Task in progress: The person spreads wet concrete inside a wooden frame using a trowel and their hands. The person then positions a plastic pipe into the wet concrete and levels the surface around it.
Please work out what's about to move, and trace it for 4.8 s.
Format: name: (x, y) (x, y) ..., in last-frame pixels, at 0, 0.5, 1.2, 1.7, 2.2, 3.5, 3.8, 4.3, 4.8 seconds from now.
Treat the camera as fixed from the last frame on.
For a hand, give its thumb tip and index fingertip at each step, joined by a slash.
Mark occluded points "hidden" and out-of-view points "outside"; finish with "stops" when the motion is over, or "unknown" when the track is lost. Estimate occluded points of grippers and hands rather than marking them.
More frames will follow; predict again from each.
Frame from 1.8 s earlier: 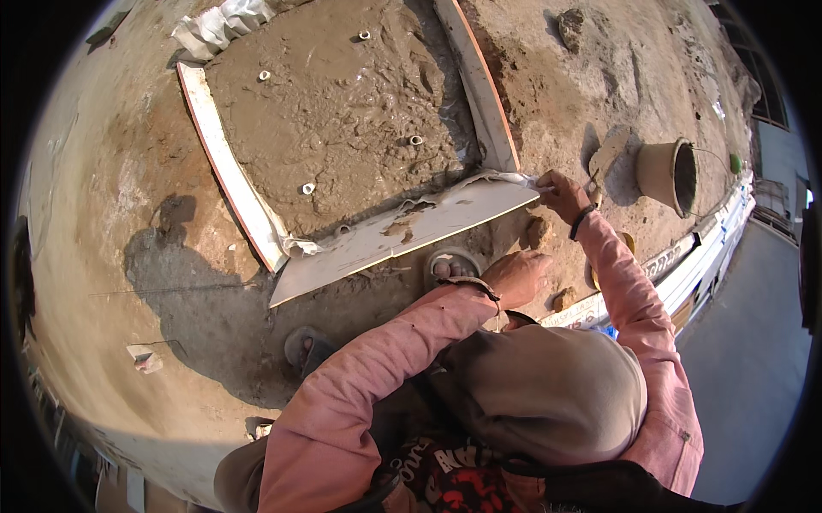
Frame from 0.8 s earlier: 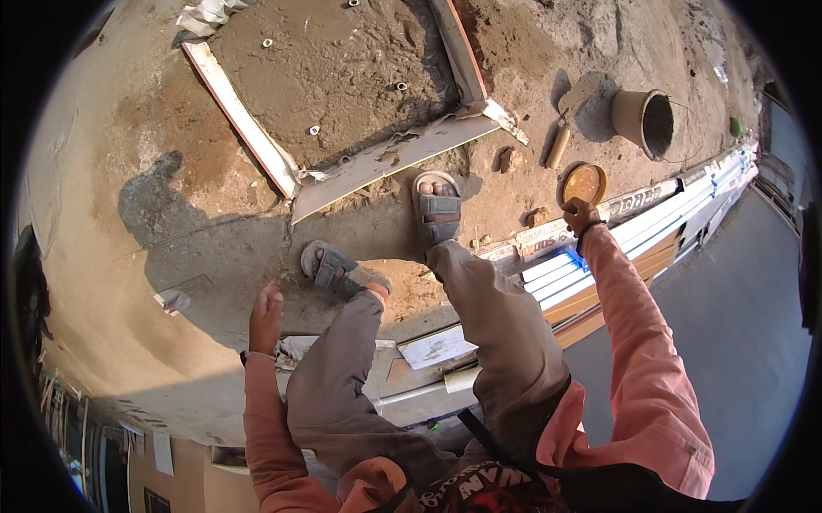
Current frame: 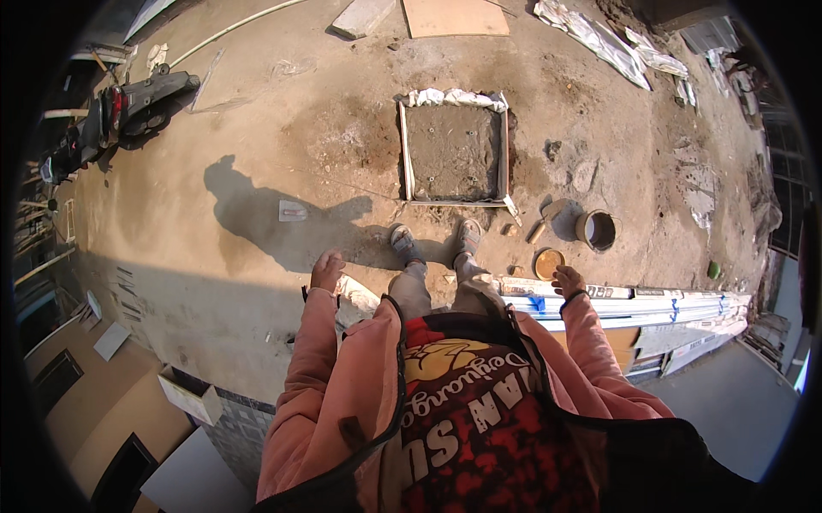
left hand: (337, 253)/(337, 248) (359, 301)/(362, 299) (387, 340)/(390, 338) (386, 333)/(386, 328) (406, 351)/(403, 347) (368, 401)/(371, 396) (382, 405)/(388, 399) (310, 428)/(309, 429) (305, 434)/(311, 428)
right hand: (557, 272)/(556, 267) (545, 306)/(543, 298) (539, 262)/(536, 255) (557, 252)/(552, 245) (547, 256)/(543, 251) (310, 254)/(311, 250) (278, 297)/(279, 294) (244, 371)/(245, 366) (297, 419)/(300, 407)

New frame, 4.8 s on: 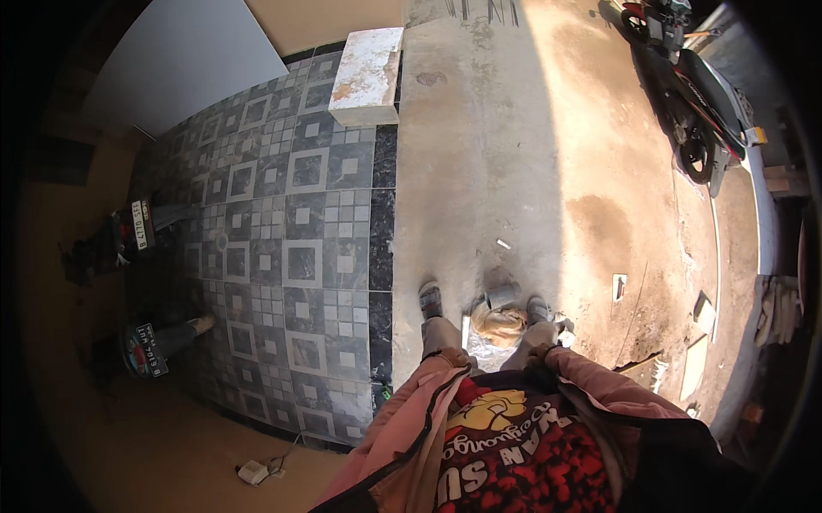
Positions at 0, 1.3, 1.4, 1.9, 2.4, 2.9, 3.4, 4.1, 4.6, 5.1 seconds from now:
green and black tape measure: (385, 392) (385, 392) (385, 392) (385, 392) (385, 392) (385, 392) (385, 392) (366, 415) (392, 425) hidden
left hand: (466, 356)/(462, 353) (408, 139)/(410, 131) (409, 115)/(415, 109) (401, 86)/(410, 84) (387, 119)/(400, 113) (404, 206)/(423, 208) (392, 266)/(408, 254) (460, 361)/(469, 365) (458, 367)/(468, 375) (495, 388)/(516, 399)
right hand: (528, 366)/(529, 359) (438, 210)/(450, 216) (428, 201)/(443, 213) (370, 145)/(379, 167) (389, 207)/(397, 218) (400, 283)/(408, 295) (369, 392)/(368, 396) (363, 411)/(366, 420) (420, 447)/(423, 449) (490, 457)/(498, 457)

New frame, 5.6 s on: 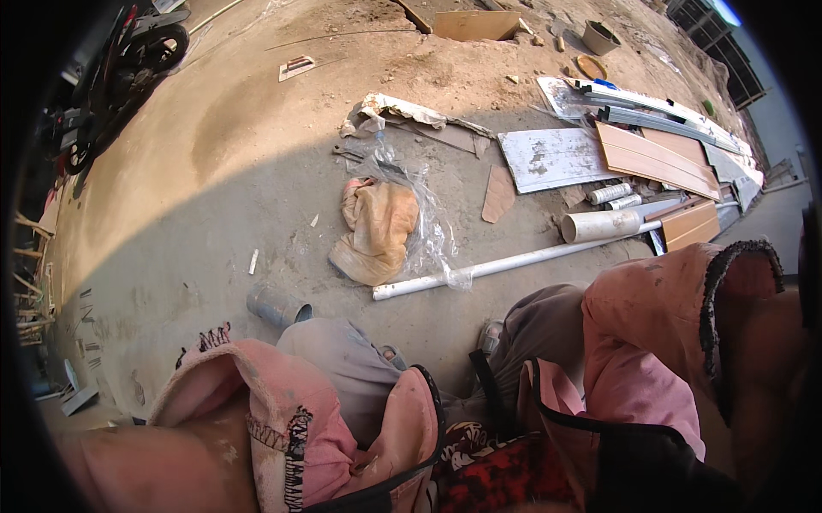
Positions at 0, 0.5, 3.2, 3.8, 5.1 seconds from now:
right hand: (752, 349)/(768, 306) (668, 315)/(672, 271) (374, 247)/(356, 228) (418, 237)/(409, 224) (416, 231)/(401, 225)

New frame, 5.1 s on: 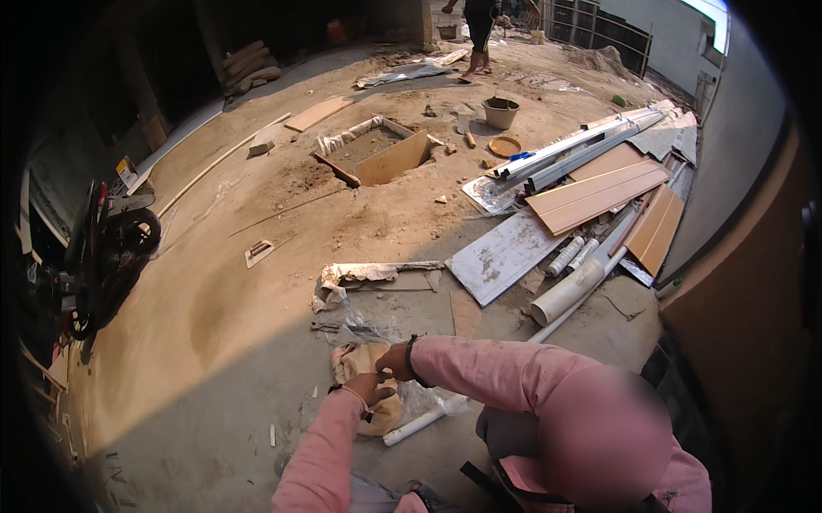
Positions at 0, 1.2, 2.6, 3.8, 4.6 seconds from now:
right hand: (396, 376)/(383, 375) (401, 368)/(385, 369) (403, 371)/(387, 372) (392, 379)/(377, 377) (418, 309)/(409, 306)

